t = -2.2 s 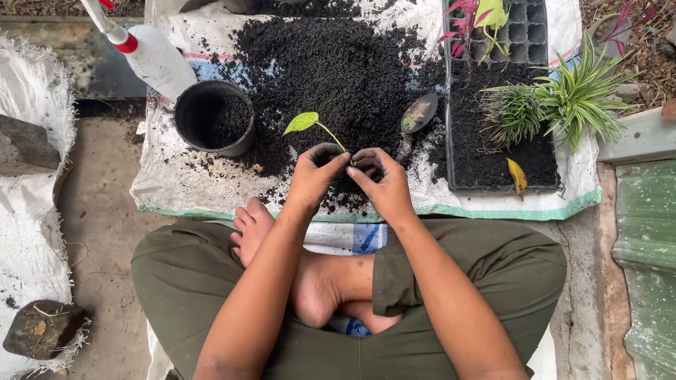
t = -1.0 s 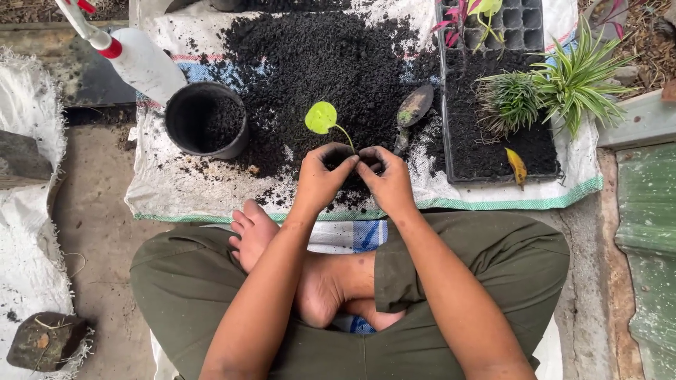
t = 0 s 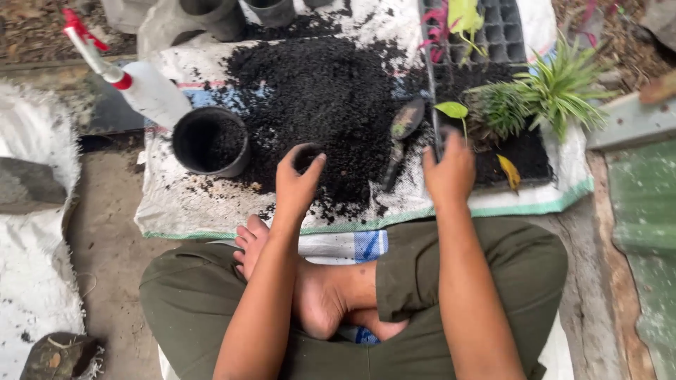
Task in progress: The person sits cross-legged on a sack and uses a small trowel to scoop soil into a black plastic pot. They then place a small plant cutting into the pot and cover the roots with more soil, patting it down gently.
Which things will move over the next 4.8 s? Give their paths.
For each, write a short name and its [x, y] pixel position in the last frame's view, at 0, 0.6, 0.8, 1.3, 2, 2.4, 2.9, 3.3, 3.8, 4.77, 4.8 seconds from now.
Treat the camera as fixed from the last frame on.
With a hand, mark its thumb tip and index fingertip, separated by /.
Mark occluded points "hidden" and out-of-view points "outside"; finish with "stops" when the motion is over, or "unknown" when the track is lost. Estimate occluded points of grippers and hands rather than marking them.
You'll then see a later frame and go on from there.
black plastic pot: [210, 141] [207, 141] [212, 138] [277, 161] [288, 161] [292, 159] [292, 156] [250, 138] [292, 153] [229, 129] [233, 128]
small garden trowel: [401, 133] [396, 130] [391, 125] [410, 162] [357, 157] [369, 145] [346, 124] [400, 142] [376, 140] [367, 146] [365, 146]
left hand: [324, 159]/[319, 149] [194, 131]/[184, 144] [190, 143]/[182, 147] [248, 154]/[245, 150] [270, 138]/[261, 141] [268, 142]/[270, 148] [268, 140]/[273, 140] [213, 141]/[235, 137] [263, 140]/[260, 138] [196, 130]/[214, 130] [199, 127]/[216, 127]
right hand: [428, 150]/[443, 133] [384, 161]/[401, 160] [388, 157]/[402, 150] [419, 180]/[428, 182] [363, 163]/[361, 174] [379, 162]/[377, 172] [370, 161]/[377, 150] [402, 169]/[406, 175] [388, 162]/[386, 173] [373, 170]/[376, 173] [370, 170]/[373, 174]

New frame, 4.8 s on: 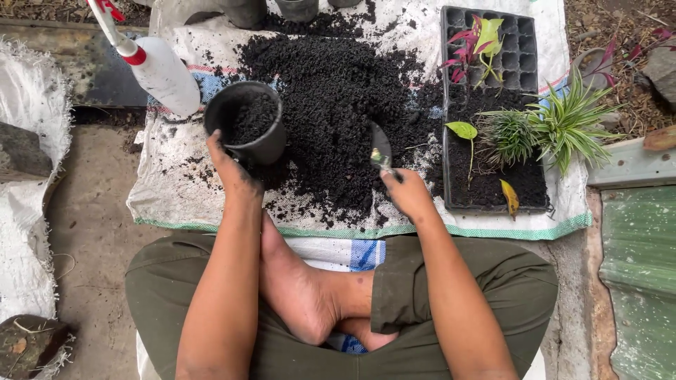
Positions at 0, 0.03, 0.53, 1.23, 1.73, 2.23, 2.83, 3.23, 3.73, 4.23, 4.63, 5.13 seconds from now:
black plastic pot: [245, 121] [249, 121] [295, 138] [233, 125] [289, 135] [285, 136] [253, 125] [294, 137] [242, 118] [268, 125] [294, 129] [237, 118]
small garden trowel: [380, 151] [378, 151] [368, 122] [378, 146] [377, 126] [396, 114] [379, 148] [359, 121] [420, 127] [366, 144] [352, 112] [405, 143]
left hand: [216, 119]/[229, 121] [220, 117]/[232, 118] [272, 130]/[266, 128] [197, 132]/[222, 127] [260, 131]/[258, 126] [255, 130]/[253, 128] [224, 125]/[241, 126] [272, 132]/[261, 124] [212, 131]/[228, 123] [240, 125]/[247, 118] [274, 132]/[264, 117] [221, 122]/[205, 127]
right hand: [383, 175]/[384, 179] [380, 175]/[381, 180] [377, 160]/[375, 157] [376, 173]/[377, 171] [386, 158]/[380, 164] [403, 155]/[401, 150] [382, 165]/[379, 168] [373, 162]/[367, 161] [413, 157]/[412, 158] [377, 162]/[368, 162] [369, 160]/[365, 149] [397, 174]/[400, 176]

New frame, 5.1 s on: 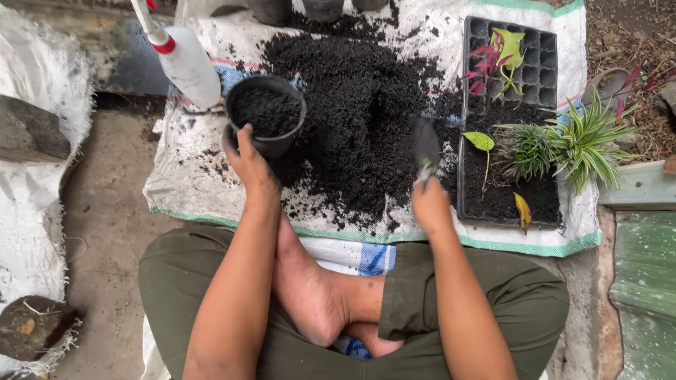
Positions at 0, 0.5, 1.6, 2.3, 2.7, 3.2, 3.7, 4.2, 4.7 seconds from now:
black plastic pot: [265, 114] [276, 117] [269, 112] [302, 131] [293, 125] [287, 126] [313, 137] [270, 122] [305, 132]
small garden trowel: [426, 153] [395, 158] [438, 139] [386, 120] [418, 116] [382, 155] [361, 128] [412, 136] [380, 159]
left hand: [251, 117]/[232, 119] [255, 120]/[252, 116] [236, 134]/[251, 118] [275, 127]/[281, 119] [261, 130]/[272, 116] [252, 133]/[266, 121] [286, 135]/[285, 121] [268, 123]/[282, 114] [284, 124]/[275, 120]
right hand: [415, 183]/[417, 186] [396, 179]/[388, 180] [421, 170]/[427, 170] [387, 168]/[382, 164] [408, 161]/[418, 154] [379, 190]/[379, 182] [375, 180]/[375, 174] [415, 169]/[416, 170] [393, 186]/[392, 189]

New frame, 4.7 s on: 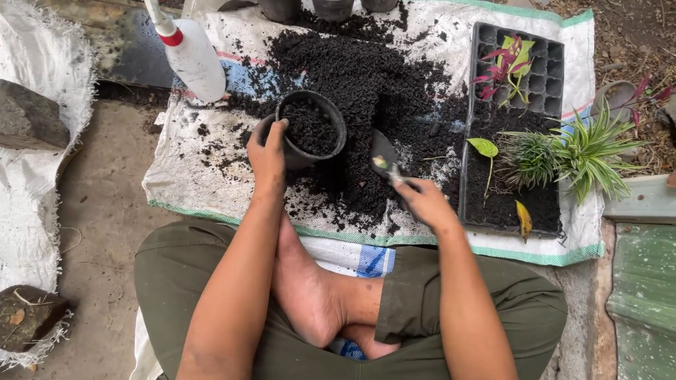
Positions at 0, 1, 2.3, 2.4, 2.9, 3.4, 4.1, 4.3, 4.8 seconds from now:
small garden trowel: [384, 158] [379, 123] [417, 140] [397, 146] [438, 150] [397, 153] [367, 126] [363, 125] [344, 154]
left hand: [288, 120]/[279, 116] [296, 124]/[290, 119] [281, 120]/[284, 122] [281, 122]/[275, 120] [278, 122]/[279, 118] [282, 124]/[287, 124] [292, 116]/[294, 121] [283, 112]/[287, 117] [265, 111]/[283, 122]
right hand: [397, 186]/[395, 189] [398, 170]/[402, 156] [437, 178]/[443, 161] [418, 181]/[422, 163] [457, 182]/[463, 176] [403, 180]/[407, 177] [393, 166]/[391, 159] [389, 170]/[389, 159] [380, 185]/[380, 168]

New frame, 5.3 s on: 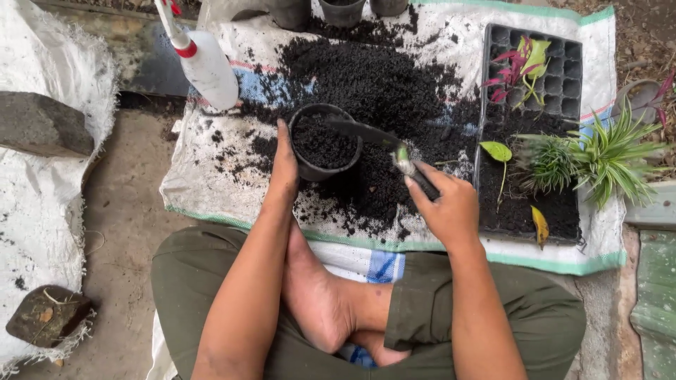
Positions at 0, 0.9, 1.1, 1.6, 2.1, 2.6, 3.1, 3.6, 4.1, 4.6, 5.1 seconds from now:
black plastic pot: [324, 141] [328, 147] [324, 142] [286, 131] [315, 136] [329, 145] [302, 129] [307, 136] [326, 145] [318, 143] [318, 144]
small garden trowel: [380, 141] [377, 153] [404, 128] [455, 136] [437, 136] [384, 136] [468, 136] [408, 141] [370, 138] [467, 141] [397, 157]
left hand: [281, 122]/[294, 129] [320, 126]/[307, 122] [307, 132]/[301, 125] [268, 125]/[250, 130] [298, 136]/[287, 125] [311, 136]/[304, 127] [273, 126]/[285, 126] [289, 128]/[281, 126] [301, 135]/[292, 128] [296, 136]/[285, 131] [297, 135]/[286, 130]
right hand: [415, 181]/[418, 166] [409, 186]/[411, 172] [431, 172]/[436, 160] [451, 169]/[449, 168] [452, 168]/[445, 168] [410, 184]/[413, 173] [463, 168]/[462, 164] [433, 165]/[422, 166] [401, 181]/[402, 165] [457, 171]/[463, 166] [410, 175]/[402, 172]

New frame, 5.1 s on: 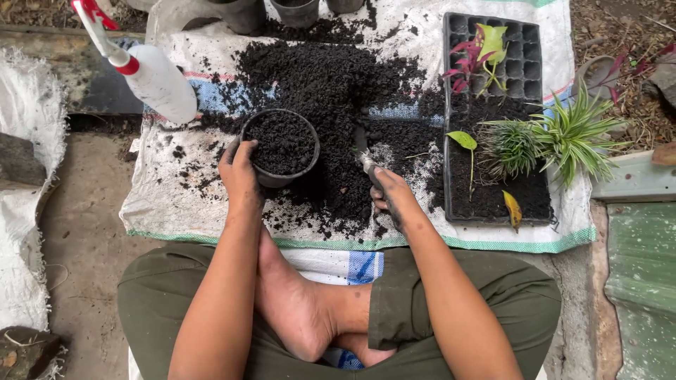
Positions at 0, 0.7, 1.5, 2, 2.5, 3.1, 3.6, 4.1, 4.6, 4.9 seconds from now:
black plastic pot: [280, 147] [276, 142] [283, 146] [286, 154] [270, 143] [270, 142] [268, 141] [272, 141] [269, 139] [265, 139]
small garden trowel: [363, 152] [315, 141] [311, 136] [311, 139] [445, 167] [440, 155] [389, 155] [388, 159] [422, 156] [377, 158]
left hand: [255, 141]/[244, 136] [252, 139]/[243, 131] [257, 145]/[250, 131] [267, 149]/[260, 133] [252, 143]/[240, 135] [249, 144]/[239, 137] [246, 145]/[237, 137] [247, 146]/[237, 139] [247, 142]/[236, 137] [246, 142]/[233, 134]
right hand: [377, 169]/[371, 166] [349, 185]/[348, 170] [355, 184]/[351, 171] [363, 177]/[356, 165] [444, 195]/[457, 195] [430, 187]/[447, 185] [394, 187]/[402, 179] [392, 197]/[401, 188] [417, 190]/[434, 184] [375, 191]/[389, 180]

